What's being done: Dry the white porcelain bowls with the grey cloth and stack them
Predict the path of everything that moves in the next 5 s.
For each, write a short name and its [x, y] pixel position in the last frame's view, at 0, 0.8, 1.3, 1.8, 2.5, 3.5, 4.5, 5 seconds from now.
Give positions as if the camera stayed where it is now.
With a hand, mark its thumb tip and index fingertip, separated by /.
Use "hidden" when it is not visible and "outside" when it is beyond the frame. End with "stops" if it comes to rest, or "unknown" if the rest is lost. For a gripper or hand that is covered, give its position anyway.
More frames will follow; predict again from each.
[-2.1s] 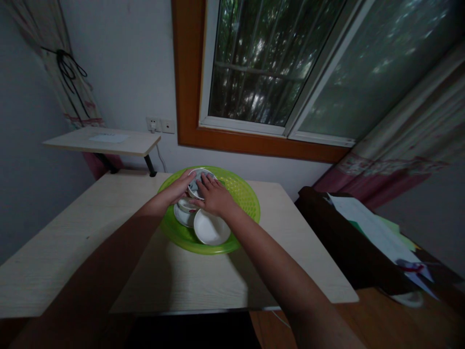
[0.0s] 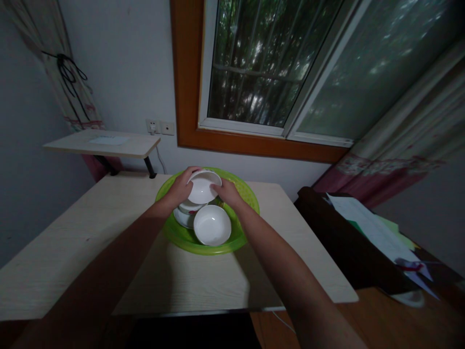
white porcelain bowl with red pattern: [203, 186] [200, 187] [204, 178] [205, 178] [196, 176] [200, 180] [207, 180] [197, 177]
grey cloth: [218, 197] [205, 172] [217, 175] [211, 173] [199, 168] [215, 180] [219, 177] [209, 176]
left hand: [192, 184]/[201, 169] [194, 189]/[199, 178] [188, 185]/[196, 170] [194, 182]/[198, 174] [184, 182]/[190, 175] [187, 182]/[191, 171] [201, 177]/[204, 177] [201, 178]/[203, 175]
right hand: [213, 186]/[211, 183] [213, 183]/[208, 172] [217, 183]/[213, 177] [217, 181]/[212, 177] [205, 185]/[203, 165] [207, 190]/[207, 174] [203, 181]/[212, 176] [194, 190]/[204, 172]

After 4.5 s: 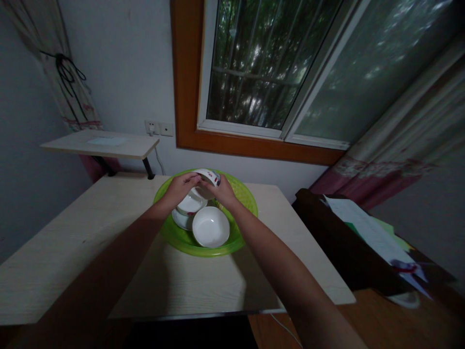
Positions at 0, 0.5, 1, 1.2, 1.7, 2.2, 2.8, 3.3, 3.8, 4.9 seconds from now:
white porcelain bowl with red pattern: [206, 181] [196, 179] [197, 173] [196, 173] [200, 179] [201, 182] [200, 183] [199, 182] [204, 180] [198, 184]
grey cloth: [218, 178] [208, 178] [207, 174] [206, 173] [207, 176] [210, 177] [204, 173] [203, 173] [217, 184] [203, 175]
left hand: [200, 178]/[203, 179] [200, 179]/[202, 176] [200, 180]/[201, 175] [195, 178]/[196, 173] [199, 184]/[200, 179] stops
right hand: [202, 182]/[211, 177] [193, 192]/[204, 174] [205, 180]/[204, 171] [208, 179]/[205, 167] [211, 178]/[205, 168] [212, 178]/[205, 169] [210, 181]/[201, 173] [209, 184]/[200, 174] [219, 176]/[214, 169] [204, 183]/[199, 176]

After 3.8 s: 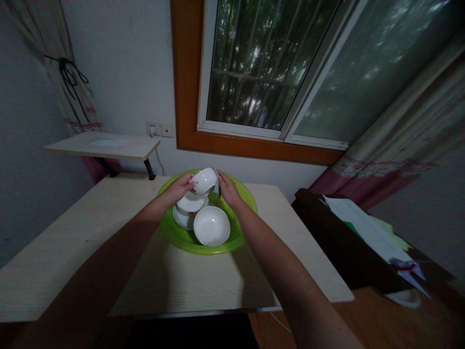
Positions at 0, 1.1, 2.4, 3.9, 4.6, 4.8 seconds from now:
grey cloth: [217, 184] [204, 175] [215, 175] [221, 180] [218, 180] [215, 175]
left hand: [199, 185]/[199, 182] [197, 184]/[198, 180] [197, 182]/[197, 179] [193, 178]/[193, 173] [202, 190]/[194, 173] [201, 189]/[191, 173]
right hand: [218, 176]/[214, 169] [204, 183]/[200, 176] [207, 183]/[213, 166] [205, 188]/[214, 168] [204, 188]/[213, 167] [203, 186]/[213, 164]

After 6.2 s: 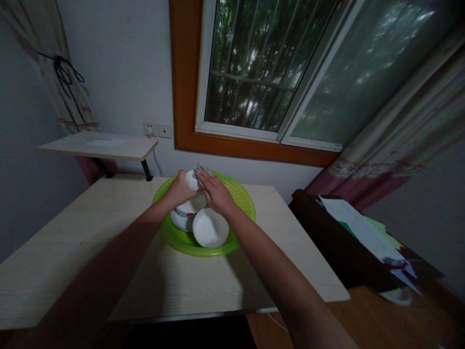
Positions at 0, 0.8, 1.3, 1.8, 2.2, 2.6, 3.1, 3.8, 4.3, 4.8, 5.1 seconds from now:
white porcelain bowl with red pattern: [195, 179] [199, 178] [196, 181] [196, 182] [198, 177] [198, 173] [199, 177] [192, 175] stops
grey cloth: [201, 175] [214, 177] [204, 177] [202, 175] [211, 176] [215, 180] [216, 180] [201, 178] [206, 179] [207, 179] [201, 181]
left hand: [197, 191]/[189, 179] [199, 191]/[190, 178] [197, 191]/[190, 179] [195, 193]/[192, 181] [199, 189]/[189, 177] [197, 185]/[185, 174] [199, 189]/[188, 169] [196, 184]/[184, 173] [194, 182]/[179, 172] stops
right hand: [204, 188]/[195, 173] [205, 183]/[212, 166] [201, 186]/[200, 168] [198, 190]/[195, 172] [203, 184]/[209, 166] [203, 186]/[212, 167] [204, 187]/[212, 166] [200, 191]/[194, 172] [207, 186]/[200, 172] [208, 187]/[201, 173] [205, 192]/[194, 177]

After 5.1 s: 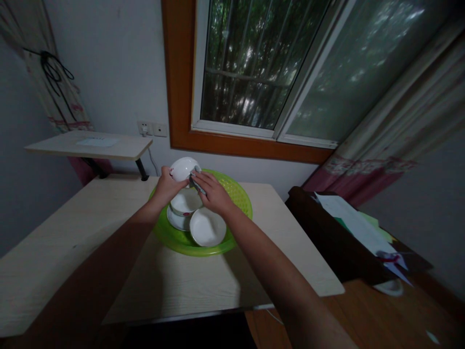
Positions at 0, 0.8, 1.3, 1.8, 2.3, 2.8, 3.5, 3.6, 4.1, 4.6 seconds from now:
white porcelain bowl with red pattern: [185, 173] [187, 174] [190, 179] [194, 175] [195, 176] [194, 179] [193, 179] [192, 179] [191, 179] [189, 181]
grey cloth: [196, 180] [206, 180] [200, 180] [207, 180] [213, 180] [208, 180] [211, 178] [209, 178] [204, 176] [195, 181]
left hand: [189, 180]/[173, 171] [192, 184]/[178, 173] [195, 190]/[186, 178] [195, 187]/[181, 174] [196, 188]/[183, 172] [194, 191]/[185, 176] [195, 190]/[183, 176] [195, 191]/[183, 177] [194, 191]/[184, 178] [191, 192]/[186, 181]
right hand: [200, 191]/[190, 177] [204, 183]/[199, 169] [197, 189]/[192, 170] unknown

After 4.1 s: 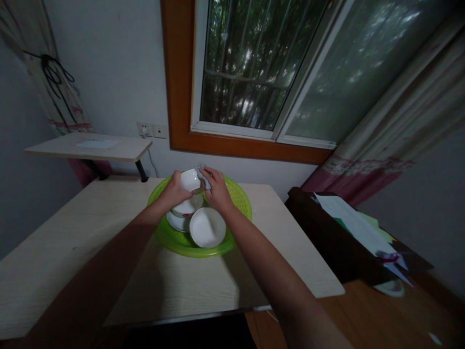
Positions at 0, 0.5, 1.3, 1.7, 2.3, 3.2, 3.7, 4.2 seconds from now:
grey cloth: [203, 177] [195, 182] [192, 182] [207, 178] [196, 182] [211, 179] [209, 178] [206, 180]
right hand: [204, 184]/[198, 169] [198, 194]/[187, 176] [197, 196]/[185, 179] [207, 184]/[202, 169] [194, 193]/[189, 176] [199, 186]/[208, 166] [198, 188]/[204, 166] [205, 186]/[201, 168]

